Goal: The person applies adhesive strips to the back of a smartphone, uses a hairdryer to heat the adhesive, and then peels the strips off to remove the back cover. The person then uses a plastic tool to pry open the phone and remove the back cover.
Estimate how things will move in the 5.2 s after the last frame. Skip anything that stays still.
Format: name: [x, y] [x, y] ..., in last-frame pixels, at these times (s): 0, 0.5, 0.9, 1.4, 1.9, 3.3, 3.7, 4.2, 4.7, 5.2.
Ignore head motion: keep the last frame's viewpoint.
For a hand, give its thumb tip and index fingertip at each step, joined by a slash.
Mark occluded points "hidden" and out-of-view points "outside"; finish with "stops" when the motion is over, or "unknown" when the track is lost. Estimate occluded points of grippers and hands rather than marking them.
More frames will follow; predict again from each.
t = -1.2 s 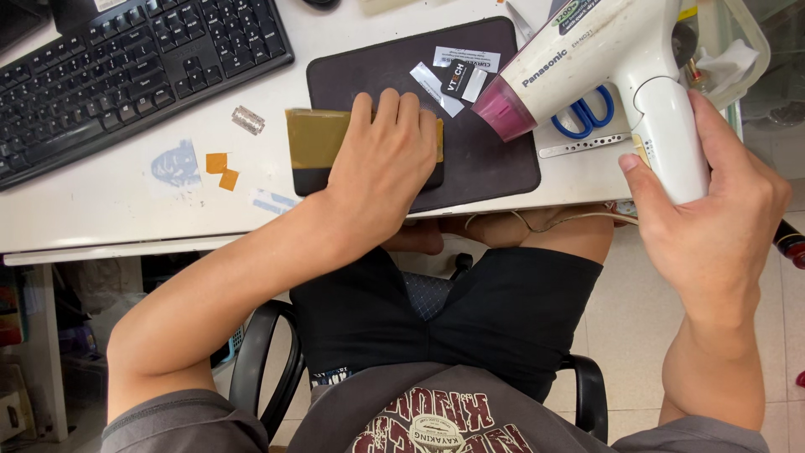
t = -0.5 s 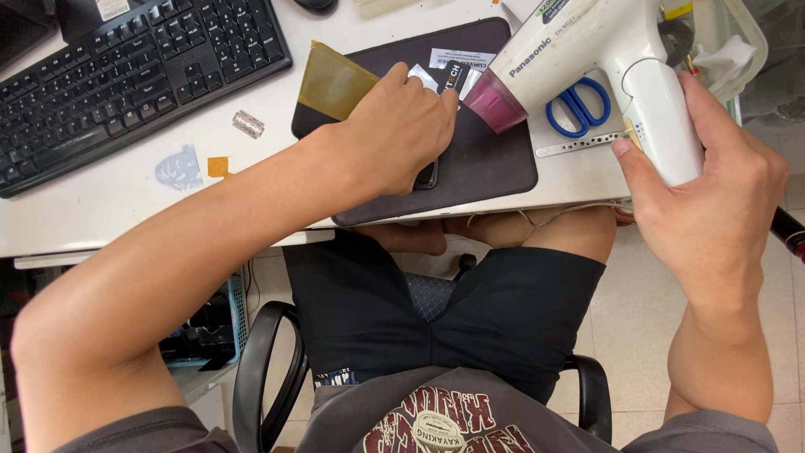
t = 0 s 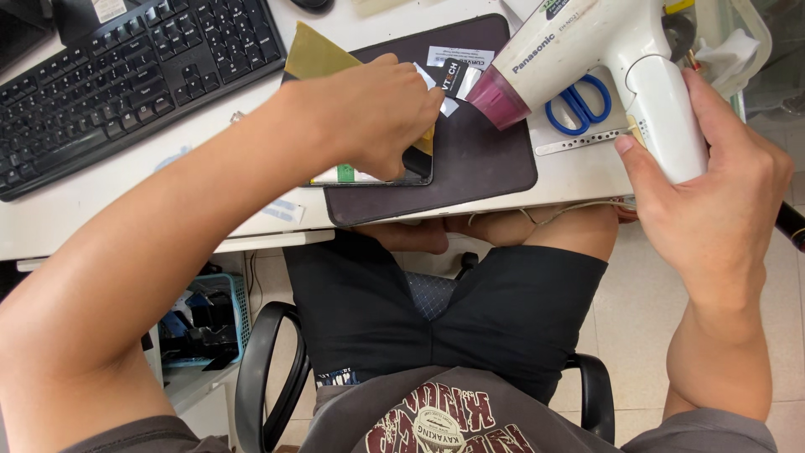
white and pink Panasonic hairdryer: [609, 43] [606, 46] [608, 49] [605, 55] [600, 56] [609, 61] [606, 61] [606, 68] [601, 79] [603, 84]
black phone back cover with amber tape: [352, 91] [372, 73] [407, 73] [361, 118] [447, 92] [375, 120] [363, 114] [355, 114] [358, 94] [354, 93]
left hand: [388, 156]/[404, 115] [394, 135]/[412, 113] [399, 115]/[410, 102] [367, 160]/[361, 122] [448, 162]/[429, 149] [421, 143]/[412, 142] [406, 136]/[403, 146] [381, 124]/[393, 151] [360, 94]/[383, 117] [343, 93]/[373, 104]
right hand: [627, 145]/[685, 82] [626, 146]/[682, 82] [627, 152]/[684, 93] [623, 158]/[675, 96] [617, 157]/[660, 103] [625, 165]/[672, 104] [619, 163]/[674, 107] [623, 169]/[684, 112] [622, 177]/[690, 121] [624, 179]/[694, 121]

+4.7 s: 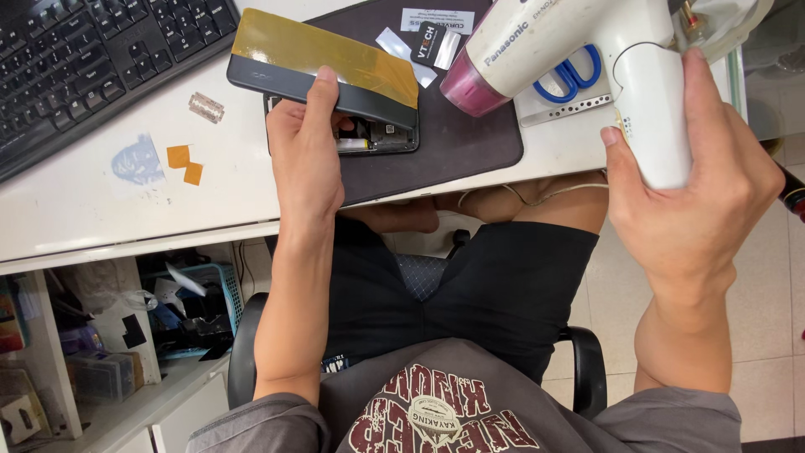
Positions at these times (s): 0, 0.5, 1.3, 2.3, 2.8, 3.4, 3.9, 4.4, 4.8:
white and pink Panasonic hairdryer: [589, 28] [591, 33] [610, 45] [616, 16] outside [577, 24] [568, 108] [565, 117] [585, 130]
black phone back cover with amber tape: [323, 69] [319, 69] [330, 65] [316, 87] [315, 125] [320, 148] [318, 161] [327, 179] [337, 160]
opened smartphone body: [343, 126] [343, 126] [343, 126] [346, 129] [332, 106] [341, 92] stops
left hand: [325, 69]/[354, 93] [305, 69]/[341, 80] [302, 56]/[349, 65] [310, 105]/[329, 141] [336, 151]/[315, 128] [345, 161]/[308, 129] [257, 158]/[261, 169] [257, 166]/[260, 175] [276, 151]/[260, 144]
right hand: [617, 137]/[691, 67] [619, 139]/[694, 66] [623, 133]/[689, 66] [602, 67]/[663, 0] [580, 68]/[638, 6] [586, 118]/[617, 98] [602, 174]/[600, 172] [595, 160]/[595, 156] [632, 217]/[626, 227]

